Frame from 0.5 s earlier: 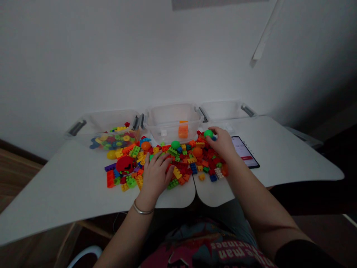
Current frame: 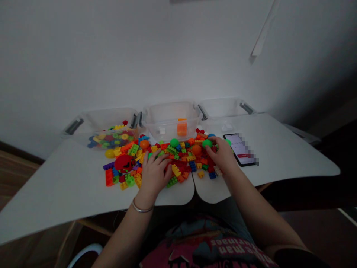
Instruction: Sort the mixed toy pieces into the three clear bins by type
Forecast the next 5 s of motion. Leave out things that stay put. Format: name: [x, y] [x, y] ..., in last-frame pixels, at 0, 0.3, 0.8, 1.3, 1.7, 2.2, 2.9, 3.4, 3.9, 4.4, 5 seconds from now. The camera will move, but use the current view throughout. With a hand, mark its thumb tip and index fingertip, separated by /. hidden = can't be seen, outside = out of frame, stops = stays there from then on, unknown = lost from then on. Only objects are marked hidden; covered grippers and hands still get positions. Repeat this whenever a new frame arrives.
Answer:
green plastic egg: [207, 144] [198, 146] [206, 144] [222, 115] [215, 113] [210, 119] [208, 130] stops
orange plastic egg: [196, 150] [191, 152] [178, 160] [179, 161] hidden hidden [182, 160] [181, 160] [216, 121] [219, 109] [217, 120]
left hand: [170, 164]/[172, 162] [169, 164]/[173, 163] [171, 166]/[175, 159] [179, 173]/[186, 165] [179, 174]/[185, 166] [179, 174]/[185, 166] [172, 167]/[180, 159] [172, 169]/[179, 159] [172, 169]/[176, 152] [172, 169]/[177, 158] [172, 169]/[178, 159]
right hand: [207, 146]/[208, 140] [198, 151]/[197, 140] [203, 148]/[207, 136] [220, 119]/[224, 108] [213, 115]/[215, 108] [213, 116]/[212, 115] [180, 165]/[172, 153] [178, 166]/[176, 154] [209, 126]/[216, 116] [215, 112]/[219, 105] [215, 112]/[218, 106]

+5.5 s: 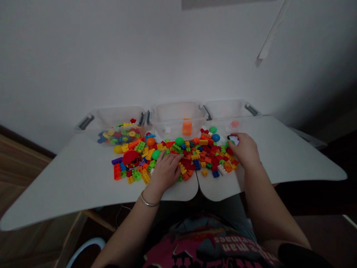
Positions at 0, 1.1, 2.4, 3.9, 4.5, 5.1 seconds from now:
green plastic egg: [229, 144] [233, 133] [228, 110] [237, 127] stops
blue plastic egg: [216, 138] [216, 138] [216, 138] [216, 138] [217, 138] [231, 122]
left hand: [178, 165]/[184, 158] [181, 167]/[185, 165] stops
right hand: [229, 141]/[231, 135] [230, 134]/[235, 128] [225, 113]/[228, 107] [216, 142]/[217, 137] [214, 141]/[217, 135] [225, 127]/[234, 116]

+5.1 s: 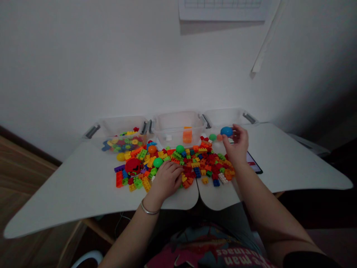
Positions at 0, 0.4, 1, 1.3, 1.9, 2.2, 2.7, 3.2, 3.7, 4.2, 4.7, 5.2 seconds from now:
blue plastic egg: [226, 132] [233, 106] [219, 122] [208, 133] stops
green plastic egg: [180, 149] [180, 149] [180, 149] [180, 149] [179, 149] [179, 150] [180, 152] [195, 136] [227, 112] [223, 122] [226, 133] [226, 133]
left hand: [180, 174]/[185, 172] [180, 174]/[185, 172] [181, 174]/[185, 172] [181, 175]/[185, 172] [181, 175]/[185, 172] [181, 175]/[185, 173] [181, 175]/[185, 172] [181, 174]/[185, 172] [180, 175]/[185, 172] [181, 175]/[185, 172] [164, 169]/[164, 160] [150, 170]/[147, 154]
right hand: [223, 135]/[231, 125] [229, 109]/[235, 101] [219, 121]/[222, 117] [220, 118]/[218, 114] [179, 154]/[178, 144] [182, 155]/[179, 147] [182, 156]/[179, 148] [194, 140]/[196, 129] [226, 114]/[231, 107] [222, 123]/[226, 121] [219, 117]/[219, 110] [161, 168]/[154, 159]

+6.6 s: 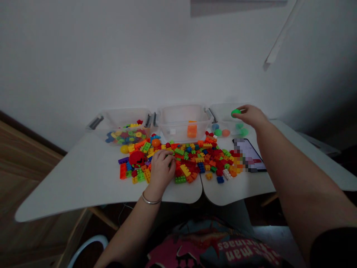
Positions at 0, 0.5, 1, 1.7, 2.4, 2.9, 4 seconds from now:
green plastic egg: [236, 113] [237, 132] stops
orange plastic egg: [156, 143] [156, 143] [156, 143] [161, 146] [166, 149] [179, 154] [230, 118]
left hand: [173, 160]/[176, 161] [173, 160]/[176, 162] [171, 161]/[174, 158] [156, 145]/[157, 141] [168, 151]/[166, 145] [176, 165]/[173, 152] [181, 168]/[181, 159]
right hand: [233, 115]/[237, 111] [230, 117]/[235, 113] [203, 119]/[203, 111] [179, 157]/[176, 150] [178, 158]/[176, 146] [179, 158]/[174, 149] [228, 119]/[233, 114]

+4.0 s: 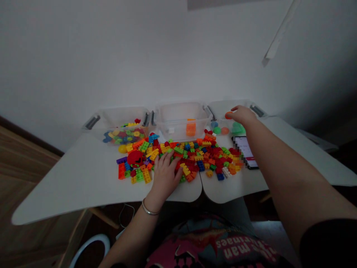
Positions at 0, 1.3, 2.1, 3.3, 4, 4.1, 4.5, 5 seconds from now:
orange plastic egg: [229, 115] [231, 130] stops
yellow plastic egg: [123, 149] [116, 148] [116, 143] [198, 152] [240, 102] [235, 103] [229, 113] hidden
left hand: [180, 167]/[180, 158] [116, 149]/[119, 143] [124, 144]/[116, 137] [188, 159]/[188, 148] [181, 159]/[183, 149] stops
right hand: [227, 116]/[232, 112] [202, 154]/[197, 149] [204, 152]/[200, 147] [199, 158]/[196, 147] [236, 104]/[243, 98] [233, 106]/[239, 101] [228, 115]/[232, 112] [234, 109]/[235, 105]

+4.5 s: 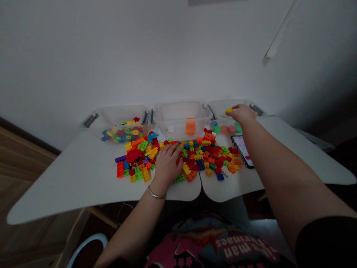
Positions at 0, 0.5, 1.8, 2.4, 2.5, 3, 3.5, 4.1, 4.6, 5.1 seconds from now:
yellow plastic egg: [229, 112] hidden [219, 122] [219, 122] [219, 122] [219, 122] [219, 122] [219, 122] [219, 122] hidden
round red toy: [134, 156] [134, 156] [134, 156] [134, 154] [134, 154] [142, 148] [181, 154] [221, 128] [232, 112] [226, 120]
left hand: [180, 158]/[183, 148] [180, 159]/[183, 149] [163, 151]/[166, 142] [143, 158]/[136, 148] [143, 157]/[135, 147] [151, 152]/[138, 138] [181, 159]/[175, 144] [190, 159]/[188, 145] [186, 158]/[187, 151] [186, 159]/[188, 151]
right hand: [227, 114]/[232, 111] [234, 108]/[235, 104] [190, 170]/[186, 163] [192, 169]/[186, 162] [192, 169]/[186, 162] [193, 168]/[186, 160] [187, 167]/[187, 149] [213, 134]/[228, 116] [225, 116]/[234, 114] [222, 113]/[227, 114]

